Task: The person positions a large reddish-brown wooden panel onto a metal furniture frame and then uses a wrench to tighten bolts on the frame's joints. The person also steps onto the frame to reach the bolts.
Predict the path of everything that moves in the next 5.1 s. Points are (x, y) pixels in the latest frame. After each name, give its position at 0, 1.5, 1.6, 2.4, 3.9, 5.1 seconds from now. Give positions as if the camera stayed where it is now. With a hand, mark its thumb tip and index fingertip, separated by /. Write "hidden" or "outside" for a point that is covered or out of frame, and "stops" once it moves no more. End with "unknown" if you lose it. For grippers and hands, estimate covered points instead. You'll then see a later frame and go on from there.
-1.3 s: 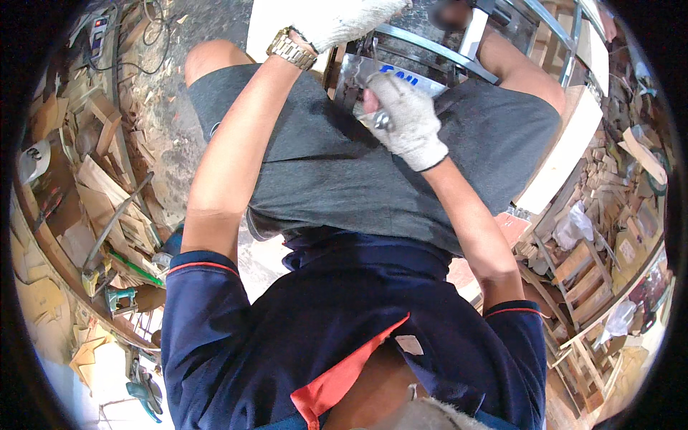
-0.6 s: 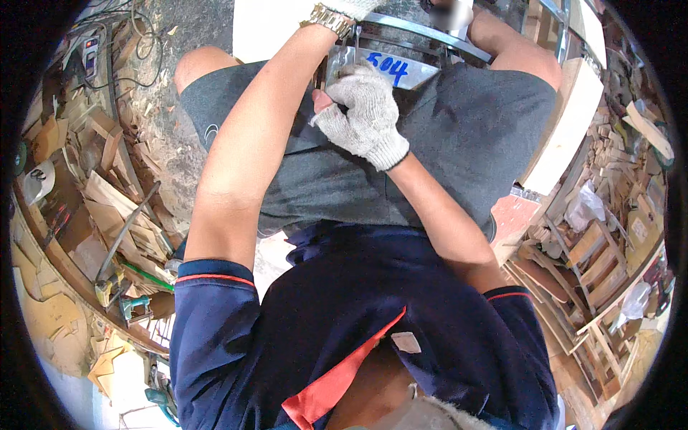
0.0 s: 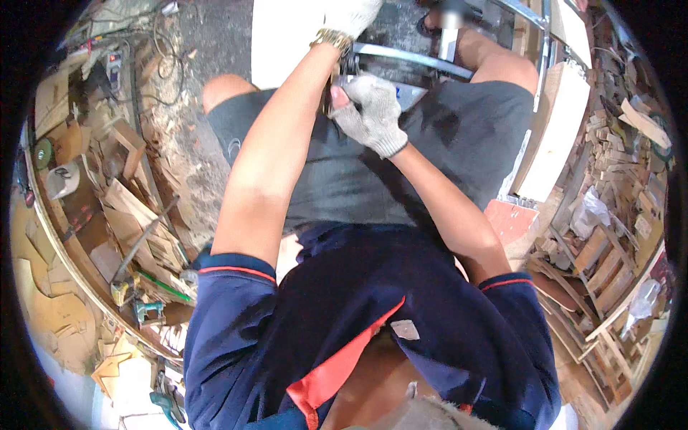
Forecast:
steel combination wrench: (353, 73) hidden hidden hidden (382, 41) (400, 70)
right hand: (332, 87)/(345, 99) (337, 59)/(344, 72) (335, 58)/(344, 71) (296, 134)/(305, 123) outside (402, 63)/(399, 68)

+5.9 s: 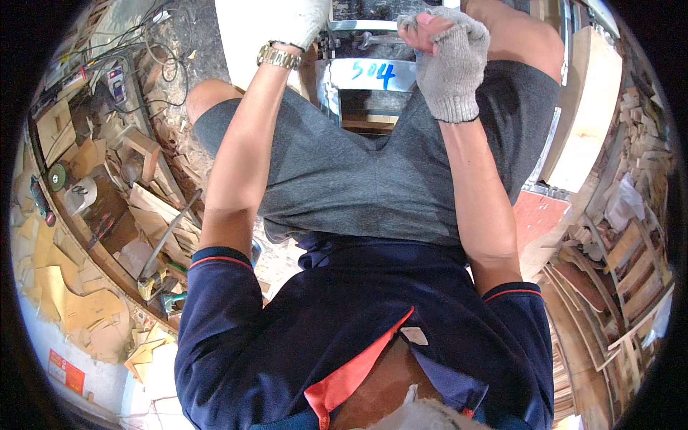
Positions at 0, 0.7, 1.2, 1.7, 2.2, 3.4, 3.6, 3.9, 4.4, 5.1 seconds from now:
steel combination wrench: hidden hidden (407, 79) (385, 55) (375, 27) (361, 11) (361, 10) (362, 9) (359, 9) outside
steel combination wrench: hidden hidden (301, 80) (312, 78) (312, 80) (326, 84) (298, 69) (304, 30) hidden hidden
left hand: outside outside/(320, 4) (317, 85)/(310, 71) (323, 105)/(316, 94) (327, 110)/(319, 99) (349, 114)/(338, 112) (317, 81)/(309, 79) outside outside outside
right hand: (436, 17)/(436, 29) outside/(425, 25) (370, 58)/(380, 62) (372, 29)/(367, 45) (351, 10)/(356, 31) (332, 7)/(341, 19) (334, 7)/(343, 22) (340, 11)/(342, 21) (336, 7)/(334, 13) (352, 12)/(355, 23)

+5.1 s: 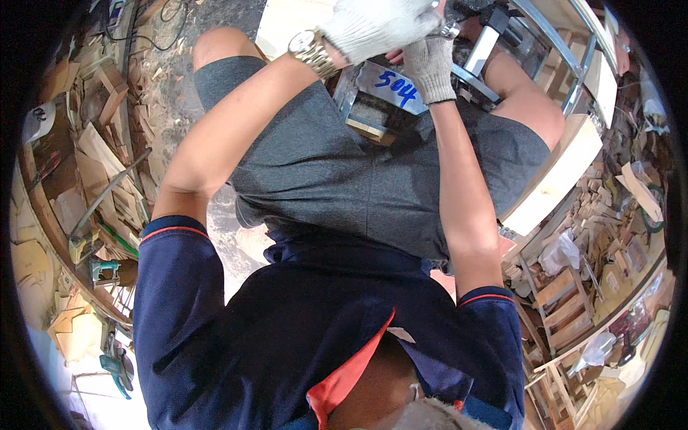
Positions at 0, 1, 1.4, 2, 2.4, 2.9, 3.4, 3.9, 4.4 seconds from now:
steel combination wrench: (443, 31) (427, 34) (407, 80) (451, 90) (454, 62) (424, 41) (424, 28) (418, 29) (407, 78)
steel combination wrench: hidden hidden hidden hidden (371, 34) (345, 67) (363, 73) (330, 42) (347, 25)
left hand: (428, 3)/outside outside/(406, 4) outside/(407, 0) outside/(405, 5) (383, 48)/(384, 38) (354, 76)/(357, 59) (365, 121)/(372, 97) (319, 27)/(314, 14) (350, 25)/(345, 11)
right hand: (400, 25)/(393, 35) (394, 24)/(387, 35) (383, 54)/(381, 52) (440, 54)/(423, 75) (437, 38)/(420, 61) (408, 25)/(396, 48) (416, 15)/(404, 37) (400, 20)/(390, 38) (393, 52)/(386, 66)

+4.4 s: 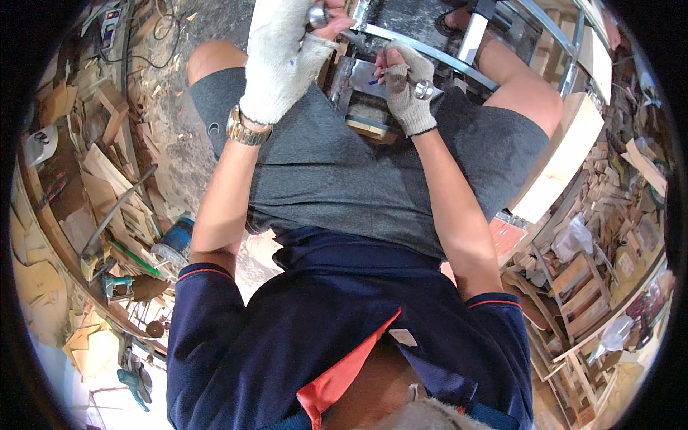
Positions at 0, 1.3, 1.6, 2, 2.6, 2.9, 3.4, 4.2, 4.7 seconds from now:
steel combination wrench: (400, 73) (403, 70) (388, 53) (373, 76) (375, 87) (377, 90) (368, 81) (367, 98) (366, 105)
steel combination wrench: (331, 26) (355, 36) (348, 52) (339, 74) (353, 80) (349, 76) (344, 85) (358, 96) (355, 102)
left hand: (335, 25)/(328, 13) (369, 40)/(369, 31) (369, 28)/(371, 32) (353, 86)/(359, 73) (346, 99)/(349, 88) (343, 90)/(349, 89) (339, 84)/(352, 90) (353, 126)/(353, 125) (357, 114)/(349, 114)
right hand: (383, 49)/(378, 63) (387, 44)/(379, 58) (367, 38)/(367, 36) (358, 56)/(363, 51) (362, 121)/(363, 110) (360, 129)/(363, 119) (343, 122)/(347, 111) (358, 126)/(359, 127) (367, 119)/(354, 139)

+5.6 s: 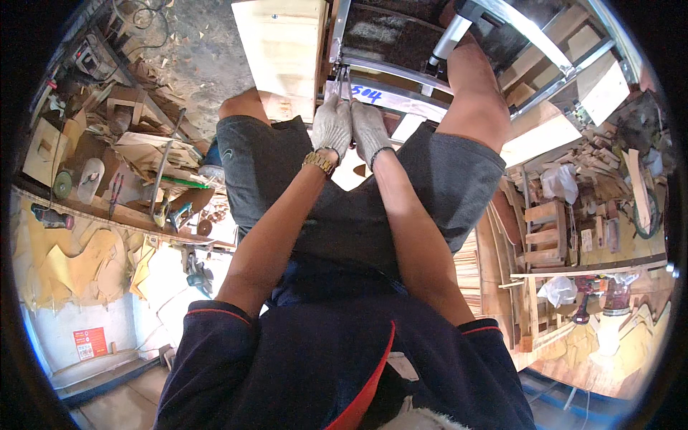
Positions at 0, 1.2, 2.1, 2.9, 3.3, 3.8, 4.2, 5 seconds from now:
steel combination wrench: (349, 91) (353, 98) (402, 124) hidden hidden (340, 245) (249, 217) (254, 207)
steel combination wrench: (340, 88) (343, 97) (275, 156) (123, 171) (69, 175) (71, 182) (66, 168) (63, 163)
left hand: (343, 103)/(344, 107) (346, 116)/(340, 113) (278, 171)/(285, 163) (125, 184)/(125, 178) (73, 177)/(63, 180) (73, 184)/(60, 188) (72, 169)/(56, 181) (68, 166)/(58, 175)
right hand: (353, 102)/(341, 112) (350, 111)/(343, 130) (397, 151)/(387, 166) (363, 272)/(365, 264) (337, 252)/(340, 250) (327, 249)/(329, 242) (246, 221)/(248, 218) (249, 210)/(250, 205)

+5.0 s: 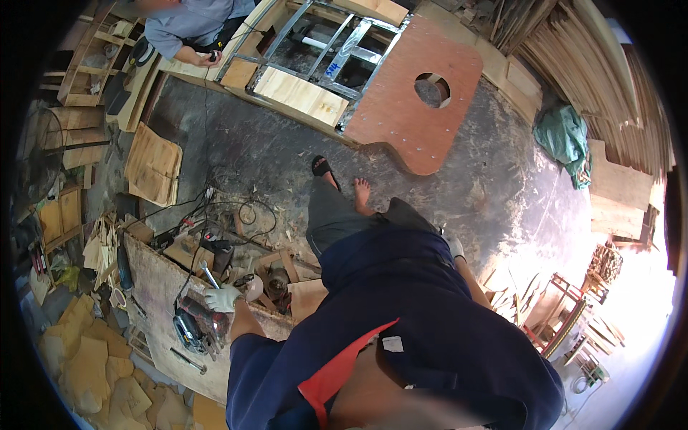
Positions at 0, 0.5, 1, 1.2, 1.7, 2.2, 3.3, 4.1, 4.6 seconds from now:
steel combination wrench: (442, 231) (442, 224) (443, 217) (434, 163) (306, 83) (249, 138) (261, 130) (280, 156) (282, 165)
steel combination wrench: (212, 279) (212, 279) (208, 282) (212, 277) (294, 96) (248, 138) (259, 130) (281, 157) (282, 166)
black slide sandal: hidden hidden hidden hidden hidden hidden (370, 102) (347, 163) (312, 136)
left hand: (219, 287)/(207, 293) (218, 287)/(208, 292) (218, 287)/(202, 292) (216, 275)/(201, 275) (296, 102)/(302, 106) (255, 136)/(259, 140) (272, 128)/(273, 137) (289, 156)/(299, 162) (289, 161)/(296, 167)
right hand: (439, 235)/(441, 239) (435, 241)/(439, 242) (440, 216)/(444, 221) (430, 167)/(433, 169) (300, 81)/(301, 88) (355, 93)/(358, 93) (358, 85)/(358, 93) (362, 155)/(358, 172) (357, 171)/(358, 174)

